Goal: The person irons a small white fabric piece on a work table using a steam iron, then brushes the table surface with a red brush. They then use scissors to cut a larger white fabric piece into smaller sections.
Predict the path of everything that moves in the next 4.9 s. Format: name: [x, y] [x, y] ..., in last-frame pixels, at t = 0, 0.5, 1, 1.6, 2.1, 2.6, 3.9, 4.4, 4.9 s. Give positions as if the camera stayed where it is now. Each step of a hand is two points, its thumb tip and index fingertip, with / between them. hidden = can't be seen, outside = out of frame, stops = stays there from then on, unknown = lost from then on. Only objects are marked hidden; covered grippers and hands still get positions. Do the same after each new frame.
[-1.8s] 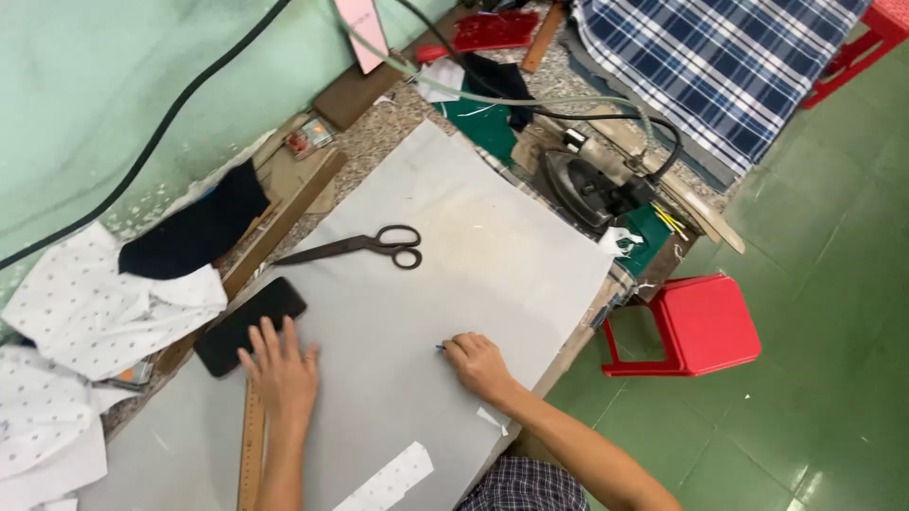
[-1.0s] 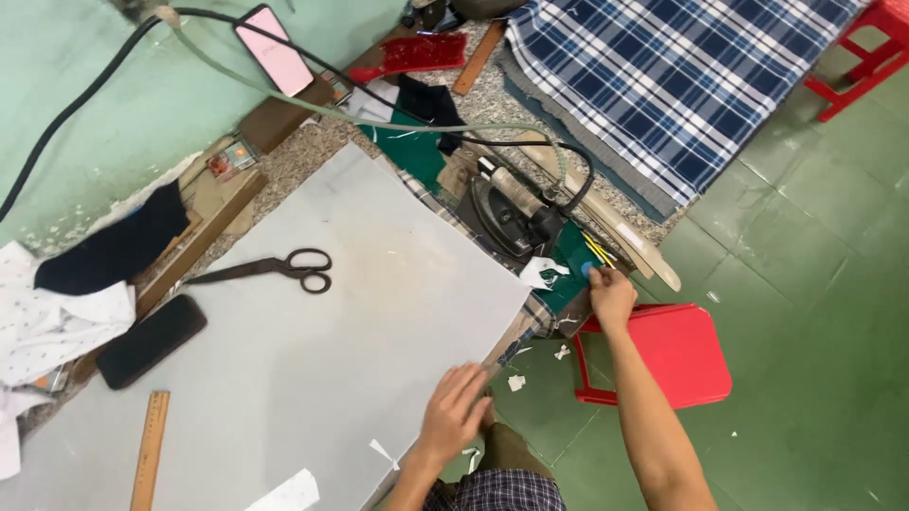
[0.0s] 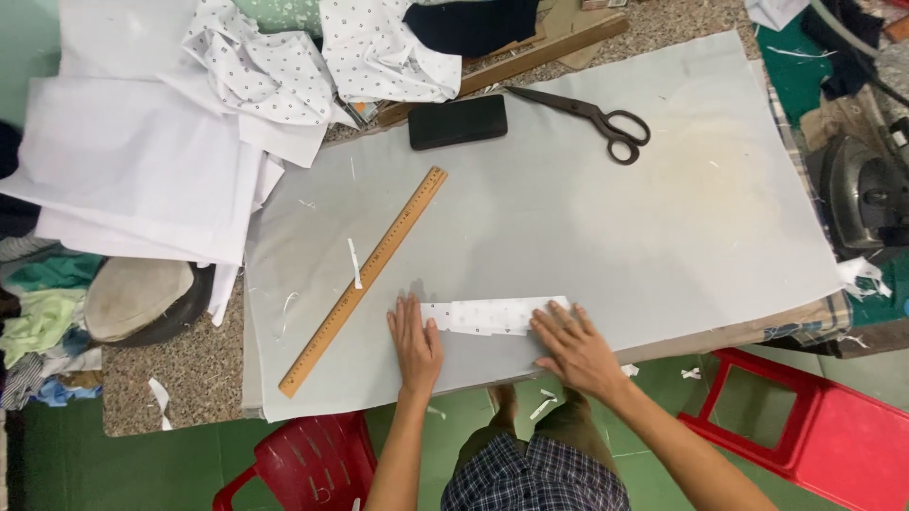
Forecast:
steam iron: [869, 196] [869, 196] [879, 190] [740, 250] [508, 296] [575, 294] [721, 229] [723, 230] [693, 215]
black rectangular block: [457, 122] [457, 122] [457, 122] [457, 122] [457, 122] [457, 117] [548, 313] stops
white patterned fabric strip: [511, 315] [531, 299] stops
white patterned fabric strip: [447, 318] [426, 307] [427, 303] [401, 307] [360, 320] [363, 328] stops
left hand: [431, 319]/[416, 297] [442, 332]/[411, 301] [556, 330]/[525, 303] [463, 317]/[434, 291] [401, 330]/[367, 316] [473, 148]/[450, 115] [608, 276]/[603, 256] [424, 194]/[425, 194] [393, 420]/[362, 410]
right hand: [530, 361]/[528, 319] [723, 302]/[737, 277] [904, 179]/outside [723, 263]/[735, 231] [472, 314]/[491, 292] [541, 308]/[565, 289] [714, 238]/[709, 208] [701, 243]/[700, 192] [709, 232]/[718, 188]

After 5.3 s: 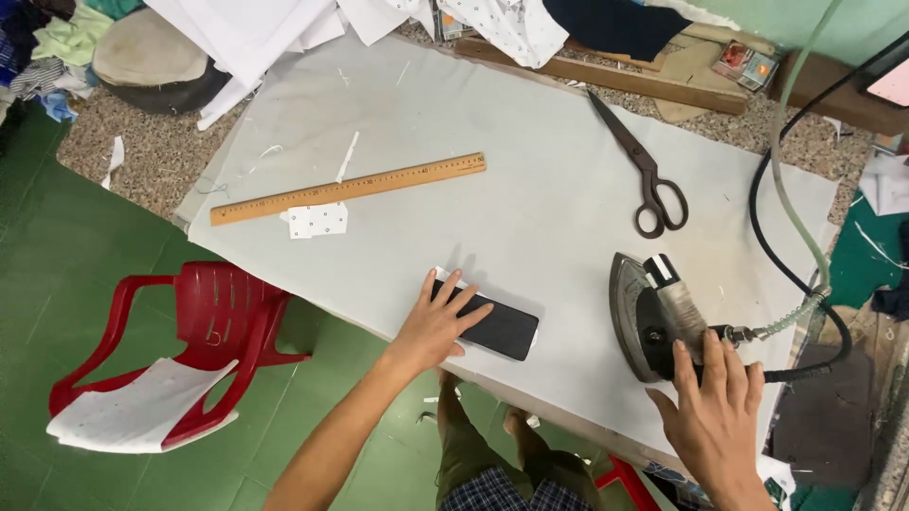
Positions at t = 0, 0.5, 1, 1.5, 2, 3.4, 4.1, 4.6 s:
steam iron: [665, 321] [665, 321] [665, 321] [665, 321] [665, 321] [594, 369] [585, 360] [584, 359]
black rectangular block: [486, 319] [454, 189] stops
white patterned fabric strip: [454, 278] [486, 311] [485, 318] [476, 314] [477, 316] [472, 315] stops
left hand: [461, 351]/[490, 306] [449, 257]/[457, 258] [447, 287]/[446, 289] [500, 352]/[505, 328] [524, 371]/[514, 327] [529, 375]/[521, 321] [523, 372]/[514, 320] [489, 343]/[481, 297]
right hand: [653, 394]/[680, 345] [536, 362]/[538, 356] [528, 328]/[527, 318] [530, 351]/[518, 334] [654, 389]/[699, 347] [568, 397]/[592, 360] [557, 378]/[584, 350] [554, 383]/[581, 349]

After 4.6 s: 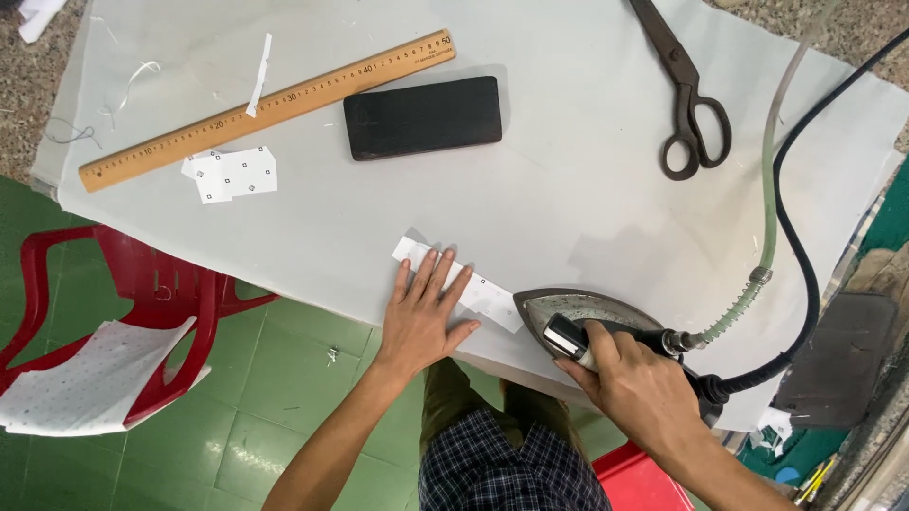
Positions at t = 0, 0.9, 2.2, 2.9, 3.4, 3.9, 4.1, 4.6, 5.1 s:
steam iron: [599, 342] [578, 327] [578, 318] [573, 318] [539, 296] [527, 288] [521, 285] [521, 285] [472, 259]
white patterned fabric strip: [457, 282] [461, 283] [460, 281] [464, 284] [455, 279] [457, 283] [454, 280] [452, 276] [429, 263]
left hand: [482, 319]/[469, 264] [451, 300]/[435, 248] [490, 320]/[480, 264] [455, 303]/[443, 248] [447, 296]/[432, 243] [440, 289]/[423, 238] [435, 282]/[414, 233] [427, 276]/[410, 230] [387, 236]/[370, 194]
right hand: [563, 368]/[594, 327] [545, 357]/[568, 308] [549, 350]/[574, 296] [544, 349]/[568, 295] [505, 327]/[533, 278] [492, 315]/[521, 267] [486, 311]/[514, 264] [491, 307]/[519, 263] [441, 278]/[469, 245]

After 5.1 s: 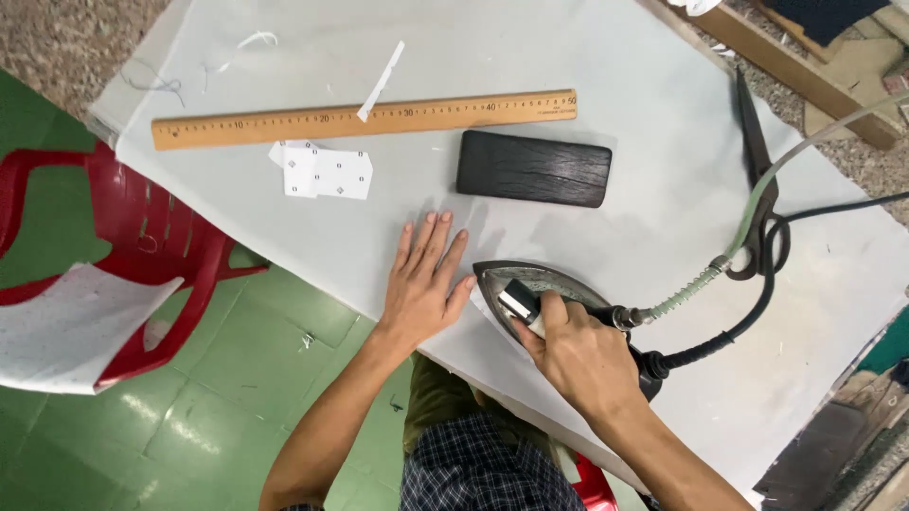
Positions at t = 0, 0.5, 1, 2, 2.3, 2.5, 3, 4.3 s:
steam iron: [551, 317] [555, 325] [553, 332] [661, 428] [722, 458] [733, 458] [712, 434] [692, 392]
black rectangular block: [534, 169] [538, 165] [366, 270] [516, 302] [544, 336] [542, 311] [596, 165] [596, 165]
white patterned fabric strip: [483, 307] [483, 307] [483, 307] [483, 307] [483, 307] [483, 307] [516, 318] [346, 101]
white patterned fabric strip: [324, 170] [324, 170] [324, 170] [324, 170] [324, 170] [324, 170] [324, 170] [535, 349]
left hand: [475, 275]/[467, 232] [537, 199]/[563, 146] [391, 288]/[372, 247] [492, 333]/[553, 302] [518, 365]/[581, 336] [519, 337]/[581, 314] [480, 285]/[445, 271] [496, 314]/[500, 314]
right hand: [519, 328]/[551, 302] [511, 330]/[538, 292] [519, 335]/[541, 308] [627, 431]/[643, 402] [692, 459]/[707, 426] [701, 458]/[718, 425] [687, 425]/[714, 392] [682, 374]/[720, 362]

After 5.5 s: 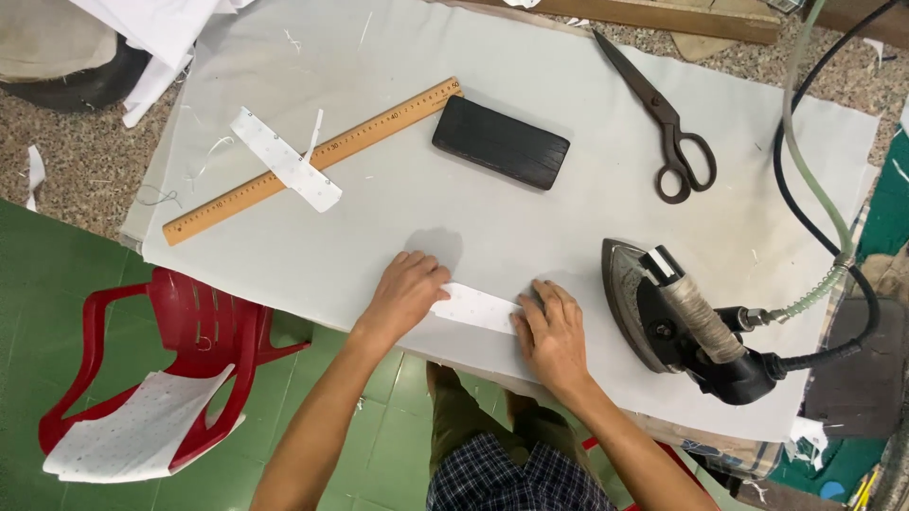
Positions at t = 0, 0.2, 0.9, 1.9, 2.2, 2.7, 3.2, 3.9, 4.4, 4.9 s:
steam iron: [670, 318] [670, 318] [670, 318] [651, 328] [625, 349] [600, 351] [585, 349] [581, 344] [580, 343] [569, 337]
white patterned fabric strip: [479, 308] [466, 311] [451, 301] [452, 297] [453, 297] [451, 297] [446, 297] stops
left hand: [446, 295]/[443, 282] [427, 283]/[422, 288] [425, 294]/[434, 279] [505, 352]/[495, 306] [511, 357]/[496, 305] [517, 359]/[499, 302] [515, 358]/[499, 301] [501, 353]/[487, 297] [503, 353]/[493, 298] [492, 348]/[480, 293]
right hand: [517, 313]/[522, 298] [509, 315]/[508, 305] [509, 326]/[499, 317] [639, 324]/[658, 286] [599, 371]/[607, 323] [574, 377]/[591, 332] [556, 376]/[571, 328] [547, 362]/[565, 321] [551, 367]/[568, 324] [534, 354]/[555, 315]

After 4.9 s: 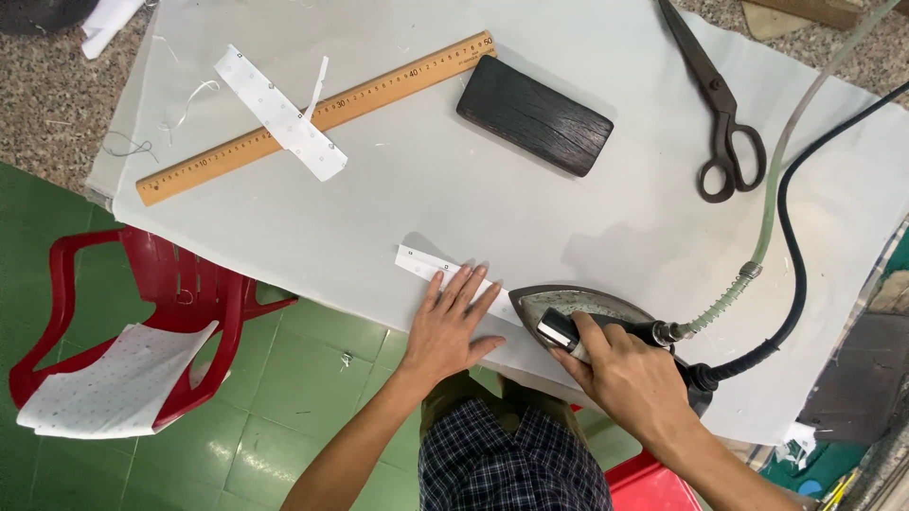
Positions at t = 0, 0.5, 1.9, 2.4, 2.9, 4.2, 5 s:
steam iron: [594, 338] [592, 338] [554, 310] [558, 312] [554, 314] [529, 289] [518, 289]
white patterned fabric strip: [459, 282] [459, 281] [454, 277] [458, 280] [451, 276] [437, 268] [446, 277]
left hand: [507, 340]/[498, 281] [478, 319]/[469, 263] [467, 305]/[462, 255] [448, 293]/[440, 243] [446, 290]/[440, 241] [427, 275]/[422, 231] [447, 289]/[437, 241]
right hand: [556, 354]/[582, 314] [557, 355]/[582, 316] [516, 330]/[541, 287] [585, 383]/[578, 347] [548, 344]/[552, 301] [497, 308]/[521, 263] [559, 333]/[533, 312]

